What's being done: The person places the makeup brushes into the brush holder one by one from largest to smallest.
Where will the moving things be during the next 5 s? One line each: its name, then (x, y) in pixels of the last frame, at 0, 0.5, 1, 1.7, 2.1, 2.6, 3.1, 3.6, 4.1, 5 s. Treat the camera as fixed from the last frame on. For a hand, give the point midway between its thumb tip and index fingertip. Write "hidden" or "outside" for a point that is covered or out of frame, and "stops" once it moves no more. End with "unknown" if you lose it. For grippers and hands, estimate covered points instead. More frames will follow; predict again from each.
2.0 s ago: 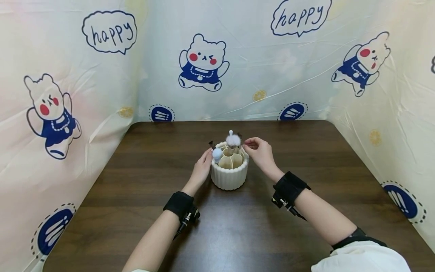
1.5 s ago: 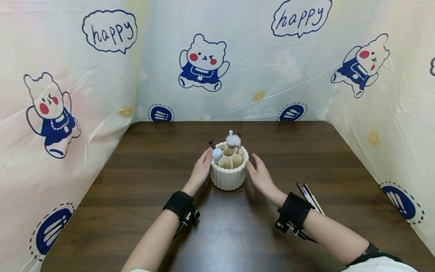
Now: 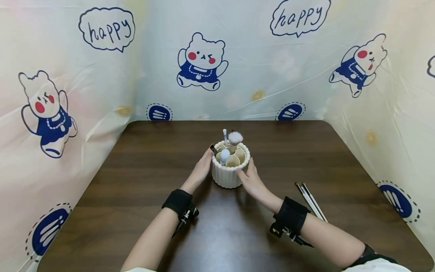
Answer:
right hand: (240, 162) (239, 166) (244, 163) (239, 171) (239, 166) (239, 170) (247, 164) (283, 166) (300, 182) (300, 189)

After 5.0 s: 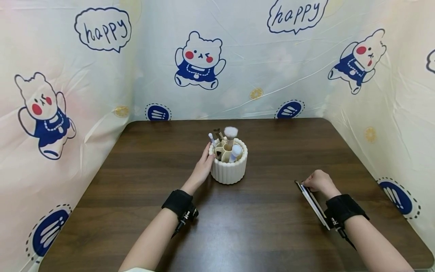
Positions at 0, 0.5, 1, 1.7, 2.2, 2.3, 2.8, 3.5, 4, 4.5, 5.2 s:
thin beige makeup brush: (315, 202) (317, 199) (320, 177) (309, 157) (287, 143) (280, 141) (257, 134) (245, 125) (240, 135) (238, 140) (237, 141)
right hand: (299, 187) (302, 182) (307, 155) (301, 134) (282, 121) (277, 119) (254, 112) (243, 105) (234, 121) (233, 136) (234, 137)

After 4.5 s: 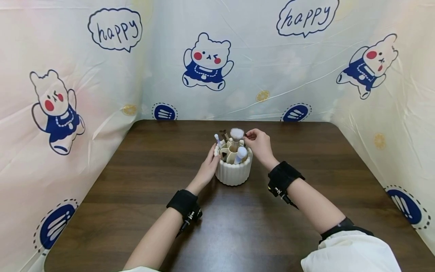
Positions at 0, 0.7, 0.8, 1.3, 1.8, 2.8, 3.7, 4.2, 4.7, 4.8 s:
thin beige makeup brush: (314, 206) (314, 206) (314, 206) (314, 206) (314, 206) (313, 205) (313, 209) (310, 189) (307, 174) (307, 170)
right hand: (239, 137) (240, 139) (241, 138) (262, 145) (290, 155) (297, 189) (297, 191) (300, 170) (298, 155) (298, 151)

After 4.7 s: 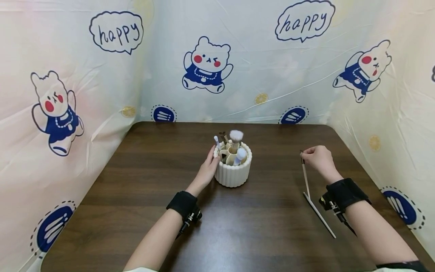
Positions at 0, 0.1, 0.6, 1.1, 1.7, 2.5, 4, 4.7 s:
thin beige makeup brush: (305, 175) (305, 172) (302, 153) (296, 142) (283, 132) (254, 128) (247, 146) (242, 142)
right hand: (296, 156) (297, 152) (299, 134) (297, 125) (287, 115) (254, 115) (243, 144) (262, 154)

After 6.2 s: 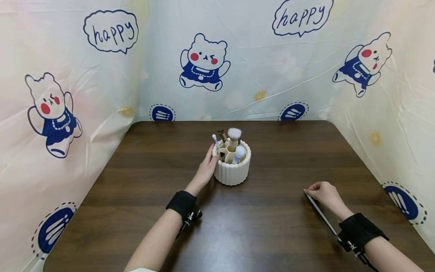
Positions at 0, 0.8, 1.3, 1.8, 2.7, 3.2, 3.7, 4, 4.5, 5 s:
thin pale blue makeup brush: (321, 213) (320, 212) (317, 190) (310, 168) (291, 144) (272, 137) (256, 135) (251, 137) (246, 140) (244, 144)
right hand: (302, 193) (301, 196) (305, 173) (305, 149) (291, 127) (274, 121) (257, 120) (253, 121) (246, 129) (243, 135)

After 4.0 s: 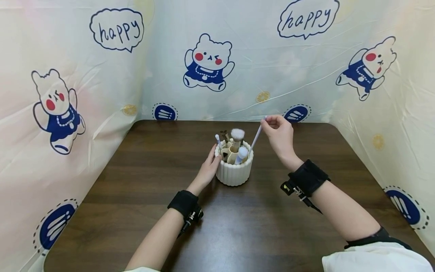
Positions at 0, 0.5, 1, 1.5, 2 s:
thin pale blue makeup brush: (256, 138) (252, 140) (250, 145) (247, 150) (246, 149)
right hand: (257, 122) (250, 129) (246, 136) (243, 149) (242, 153)

